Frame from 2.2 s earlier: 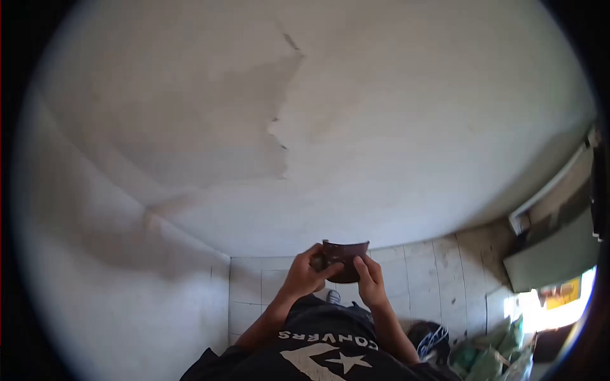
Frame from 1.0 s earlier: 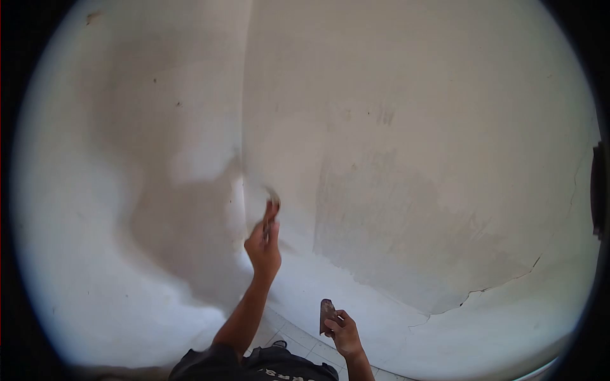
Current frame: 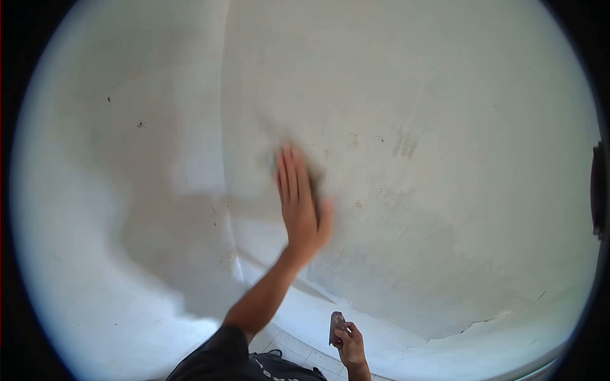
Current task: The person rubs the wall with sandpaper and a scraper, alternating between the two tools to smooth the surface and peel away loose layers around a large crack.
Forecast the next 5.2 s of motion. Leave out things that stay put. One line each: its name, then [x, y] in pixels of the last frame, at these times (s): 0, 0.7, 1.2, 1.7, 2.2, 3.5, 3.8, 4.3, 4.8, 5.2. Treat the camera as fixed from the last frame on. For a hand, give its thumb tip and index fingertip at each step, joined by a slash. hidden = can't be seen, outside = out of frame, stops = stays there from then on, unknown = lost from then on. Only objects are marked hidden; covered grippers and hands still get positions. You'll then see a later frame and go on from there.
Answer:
large brown sandpaper sheet: [297, 174] [311, 265] [327, 263] [272, 116] [297, 172] [287, 204] [307, 201] [298, 188] [287, 138] [286, 145]
small folded brown sandpaper: [337, 329] [350, 326] [348, 322] [342, 320] [341, 314] [346, 308] [356, 307] [351, 316] [375, 296] [370, 297]
left hand: [336, 193]/[298, 153] [332, 279]/[313, 253] [342, 276]/[336, 255] [302, 162]/[286, 132] [312, 182]/[292, 154] [303, 211]/[299, 184] [322, 220]/[322, 191] [314, 208]/[313, 177] [305, 161]/[304, 127] [308, 164]/[302, 130]
right hand: [337, 331]/[342, 326] [346, 331]/[351, 324] [347, 328]/[351, 323] [342, 328]/[346, 320] [338, 325]/[345, 316] [344, 317]/[356, 309] [355, 314]/[365, 307] [353, 324]/[356, 318] [372, 308]/[386, 301] [368, 309]/[379, 301]

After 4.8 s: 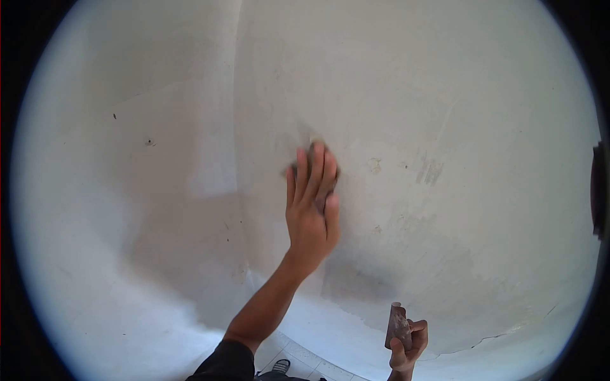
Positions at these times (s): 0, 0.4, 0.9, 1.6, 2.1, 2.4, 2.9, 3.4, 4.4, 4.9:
large brown sandpaper sheet: [314, 171] [312, 179] [316, 218] [319, 213] [320, 197] [313, 189] [322, 190] [331, 228] [314, 292] [308, 291]
small folded brown sandpaper: [397, 326] [393, 326] [399, 328] [395, 327] [391, 327] [385, 329] [397, 326] [404, 323] [402, 317] [401, 316]
left hand: [333, 196]/[332, 160] [336, 199]/[329, 162] [333, 225]/[330, 195] [335, 231]/[330, 201] [339, 221]/[336, 191] [334, 215]/[328, 183] [342, 208]/[337, 175] [346, 253]/[339, 220] [325, 310]/[331, 296] [320, 308]/[322, 292]
right hand: [395, 338]/[407, 329] [390, 338]/[401, 329] [398, 338]/[408, 329] [394, 338]/[403, 329] [391, 336]/[399, 327] [385, 340]/[394, 331] [399, 335]/[405, 327] stops

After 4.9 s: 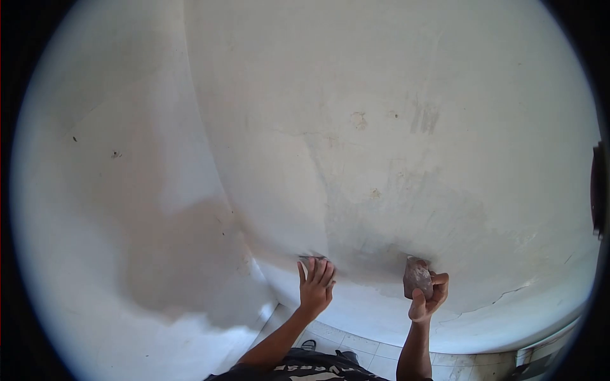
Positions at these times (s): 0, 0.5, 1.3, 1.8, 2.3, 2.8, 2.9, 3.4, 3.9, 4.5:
large brown sandpaper sheet: [315, 266] [322, 256] [310, 176] [298, 144] [329, 248] [303, 256] [260, 230] [254, 203] [222, 45] [510, 3]
small folded brown sandpaper: [417, 277] [417, 279] [425, 280] [422, 280] [418, 282] [428, 282] [431, 281] [445, 281] [478, 279] [507, 284]
left hand: [332, 282]/[330, 265] [339, 268]/[335, 247] [339, 200]/[326, 165] [333, 183]/[313, 143] [344, 263]/[340, 242] [319, 264]/[302, 249] [262, 226]/[252, 225] [256, 195]/[243, 194] [234, 29]/[220, 40] [524, 41]/outside
right hand: [416, 292]/[427, 285] [417, 291]/[424, 282] [428, 293]/[432, 288] [425, 291]/[429, 288] [423, 291]/[427, 286] [432, 294]/[434, 285] [435, 294]/[438, 287] [450, 291]/[453, 282] [481, 287]/[479, 277] [510, 294]/[507, 285]

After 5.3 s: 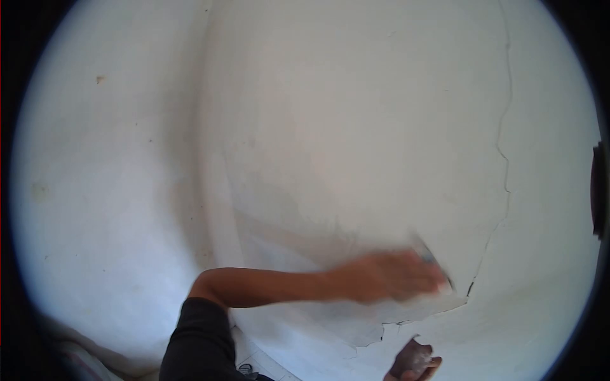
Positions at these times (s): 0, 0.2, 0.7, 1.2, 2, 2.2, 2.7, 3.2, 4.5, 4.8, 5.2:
large brown sandpaper sheet: [431, 270] [278, 69] [280, 82] [357, 107] [291, 18] [400, 299] [365, 134] [244, 44] [442, 171] [447, 171] [444, 179]
small folded brown sandpaper: [412, 358] [452, 357] [467, 377] outside outside outside outside outside outside outside outside
left hand: [410, 280]/[443, 277] [299, 78]/[297, 54] [308, 108]/[319, 82] [361, 133]/[381, 111] [311, 21]/[311, 4] [392, 290]/[417, 293] [367, 158]/[385, 134] [247, 43]/[254, 49] [446, 206]/[460, 173] [448, 210]/[463, 178] [448, 210]/[463, 179]
right hand: [410, 368]/[416, 365] [450, 368]/[458, 358] outside/[472, 379] outside outside outside outside outside outside outside outside

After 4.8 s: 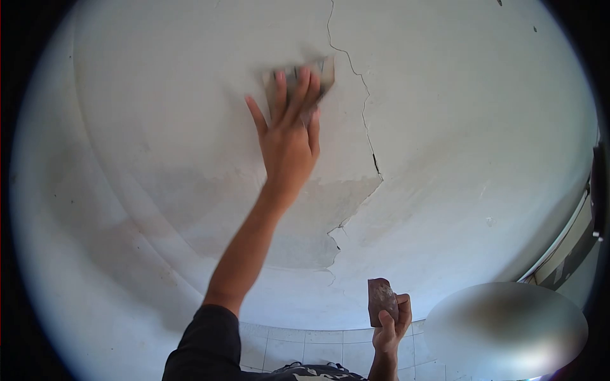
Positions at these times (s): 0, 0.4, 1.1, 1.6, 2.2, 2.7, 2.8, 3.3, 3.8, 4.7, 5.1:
large brown sandpaper sheet: [299, 90] [298, 97] [307, 138] [312, 142] [331, 288] [354, 308] [356, 316] [338, 332] [358, 358] [345, 376] outside
small folded brown sandpaper: [382, 302] [385, 306] [388, 311] [390, 308] [388, 310] [343, 326] [368, 308] [353, 322] [341, 369] hidden hidden
left hand: [315, 118]/[317, 88] [314, 119]/[316, 89] [318, 157]/[317, 126] [323, 163]/[322, 132] [331, 292]/[331, 283] [339, 307]/[353, 305] [342, 311]/[357, 309] [336, 322]/[346, 324] [347, 351]/[354, 361] [342, 361]/[351, 368] [348, 373]/outside
right hand: [385, 310]/[389, 305] [385, 316]/[392, 311] [391, 318]/[396, 312] [394, 314]/[399, 308] [390, 318]/[395, 312] [363, 341]/[355, 330] [379, 328]/[377, 313] [359, 343]/[361, 328] [350, 379]/[352, 366] outside/[357, 379] outside

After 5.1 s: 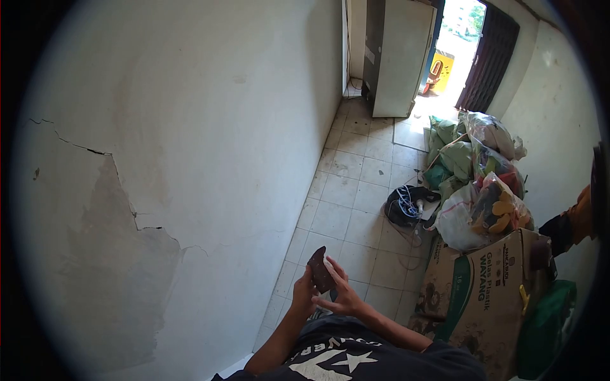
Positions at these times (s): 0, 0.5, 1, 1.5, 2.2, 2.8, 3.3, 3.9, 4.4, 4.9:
large brown sandpaper sheet: [320, 270] [333, 216] [293, 160] [257, 92] [225, 107] [266, 69] [254, 69] [256, 74] [253, 73] [238, 96]
small folded brown sandpaper: hidden [317, 244] [255, 224] [233, 173] [237, 167] [240, 162] [239, 163] [243, 152] [249, 153] [245, 155]
left hand: [304, 267]/[319, 266] [303, 239]/[316, 242] [234, 227]/[249, 226] [213, 173]/[231, 179] [235, 172]/[244, 183] [227, 155]/[237, 165] [228, 156]/[236, 168] [235, 144]/[241, 156] [243, 144]/[247, 157] [239, 149]/[245, 162]
right hand: [315, 299]/[322, 265] [330, 222]/[330, 204] [292, 166]/[289, 156] [251, 106]/[257, 88] [215, 122]/[219, 101] [269, 68]/[277, 57] [245, 83]/[249, 64] [249, 86]/[254, 69] [249, 87]/[247, 67] [238, 109]/[234, 91]

